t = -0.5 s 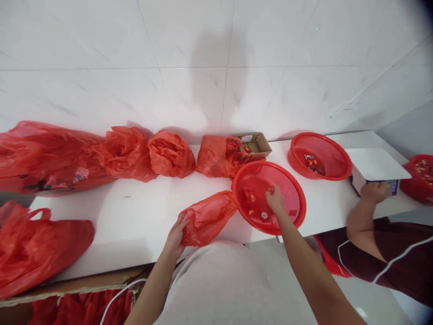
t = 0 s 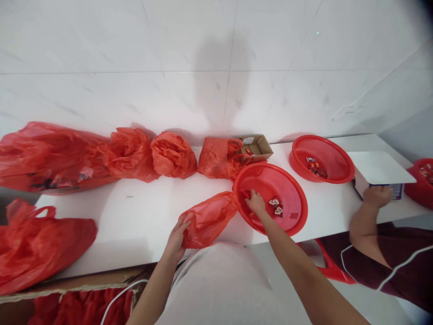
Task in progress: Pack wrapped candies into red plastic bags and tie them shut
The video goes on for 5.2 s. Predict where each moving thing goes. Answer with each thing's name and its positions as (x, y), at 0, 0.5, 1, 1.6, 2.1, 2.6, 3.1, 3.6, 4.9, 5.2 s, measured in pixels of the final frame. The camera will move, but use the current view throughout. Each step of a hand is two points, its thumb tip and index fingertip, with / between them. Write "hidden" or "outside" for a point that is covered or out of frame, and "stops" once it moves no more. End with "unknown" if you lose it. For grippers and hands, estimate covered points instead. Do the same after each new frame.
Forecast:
small red plastic bag: (208, 219) (207, 221) (211, 218) (211, 219) (210, 219) (208, 219) (209, 219) (209, 220) (205, 222) (195, 215)
handful of colorful wrapped candies: (250, 198) (215, 212) (219, 212) (219, 212) (219, 212) (219, 212) (219, 212) (219, 212) hidden hidden
small round and orange candies: (263, 217) (263, 217) hidden hidden (263, 218) (221, 212) (200, 218) (200, 218) hidden hidden
dark red and white wrapped candies: (277, 207) (277, 207) (277, 207) (277, 207) (277, 207) (277, 207) (265, 206) (260, 206) (192, 235) hidden
left hand: (192, 220)/(191, 213) (198, 223)/(188, 208) (195, 227)/(192, 210) (194, 226)/(187, 209) (194, 227)/(188, 212) (191, 230)/(188, 212) (188, 233)/(183, 213) (189, 227)/(179, 210) (178, 240)/(175, 247) (155, 232)/(157, 233)
right hand: (246, 198)/(248, 191) (215, 211)/(213, 210) (243, 199)/(242, 194) unknown

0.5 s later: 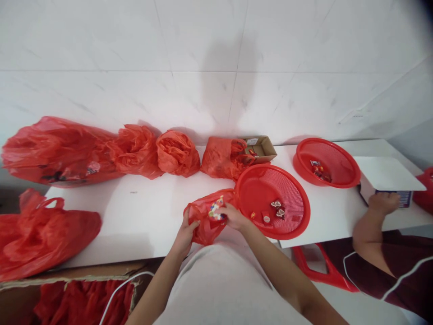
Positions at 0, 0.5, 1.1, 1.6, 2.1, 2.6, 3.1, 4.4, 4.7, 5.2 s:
small red plastic bag: (208, 218) (213, 216) (213, 217) (212, 217) (210, 217) (211, 217) (211, 217) (207, 219) (198, 212) (200, 216)
small round and orange candies: (262, 218) hidden hidden (265, 219) (223, 210) (202, 215) (202, 215) hidden hidden hidden
dark red and white wrapped candies: (278, 209) (278, 209) (278, 209) (278, 209) (278, 209) (268, 207) (263, 206) (196, 228) hidden hidden
left hand: (200, 220)/(191, 205) (197, 224)/(194, 207) (197, 223)/(190, 206) (196, 224)/(190, 209) (193, 227)/(191, 209) (190, 229)/(185, 210) (191, 223)/(182, 206) (180, 236)/(177, 243) (159, 225)/(161, 227) (152, 219)/(156, 220)
right hand: (217, 209)/(215, 208) (245, 199)/(244, 194) unknown

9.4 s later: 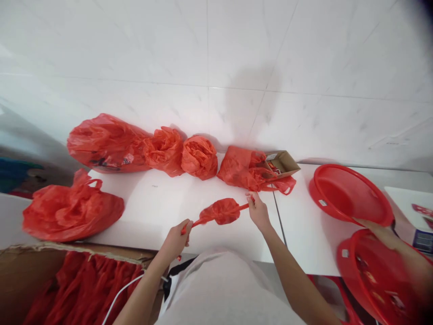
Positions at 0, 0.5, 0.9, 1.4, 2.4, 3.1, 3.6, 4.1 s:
small red plastic bag: (222, 212) (213, 221) (162, 206) (140, 210) stops
small red plastic bag: hidden hidden hidden hidden (248, 192) (268, 181) (226, 216) (229, 212)
left hand: (193, 222)/(189, 235) (187, 204)/(184, 217) (160, 197)/(162, 199) (201, 213)/(202, 212) (237, 197)/(244, 189) (255, 194)/(252, 176) (208, 198)/(212, 199) (188, 206)/(190, 207)
right hand: (249, 198)/(245, 196) (242, 200)/(242, 200) (264, 180)/(263, 182) unknown

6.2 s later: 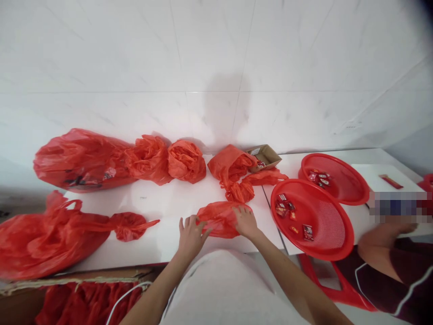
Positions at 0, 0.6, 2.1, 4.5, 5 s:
small red plastic bag: (129, 227) (129, 227) (129, 227) (128, 227) (133, 213)
small red plastic bag: (222, 219) (216, 219) (223, 223) (219, 230) (219, 230)
pale wrapped candy: hidden hidden (230, 209) (223, 221) (223, 221)
handful of dark wrapped candies: (287, 202) (287, 202) (287, 202) (274, 211) (274, 210)
left hand: (209, 230)/(207, 226) (192, 215)/(197, 214) (207, 228)/(207, 208) (131, 217)/(113, 223) unknown
right hand: (235, 223)/(232, 209) (227, 249)/(227, 238) (235, 204)/(232, 196) (271, 209)/(271, 208) unknown

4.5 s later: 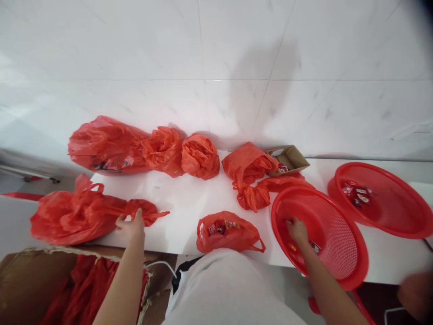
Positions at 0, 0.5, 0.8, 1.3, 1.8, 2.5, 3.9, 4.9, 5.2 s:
small red plastic bag: (142, 213) (147, 201) (149, 195) (154, 184) stops
small red plastic bag: (227, 233) (227, 233) (227, 233) (225, 234) (233, 234) (233, 236) (219, 238) (219, 233) (218, 232)
handful of dark wrapped candies: (291, 223) (292, 223) (293, 223) (232, 219) (228, 233) (228, 233) hidden hidden hidden

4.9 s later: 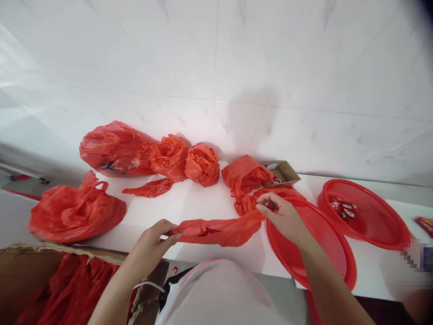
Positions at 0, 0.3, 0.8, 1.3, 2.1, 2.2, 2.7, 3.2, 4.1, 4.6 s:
small red plastic bag: (220, 231) (221, 228) (228, 241) (221, 236) (214, 226) (215, 222) (206, 240) (211, 243) (205, 226) (154, 192)
left hand: (182, 235)/(181, 237) (199, 238)/(199, 237) (221, 224)/(225, 235) (223, 239)/(230, 246) (197, 224)/(199, 235) (192, 226)/(194, 240) (203, 229)/(210, 231) (179, 228)/(179, 242) (195, 222)/(200, 221) (166, 193)/(162, 187)
right hand: (259, 206)/(258, 205) (244, 217)/(242, 219) (221, 228)/(216, 218) (226, 228)/(219, 222) (244, 206)/(242, 216) (248, 204)/(247, 213) (215, 240)/(217, 234) (226, 235)/(230, 238) (235, 223)/(236, 223) (254, 224)/(253, 226)

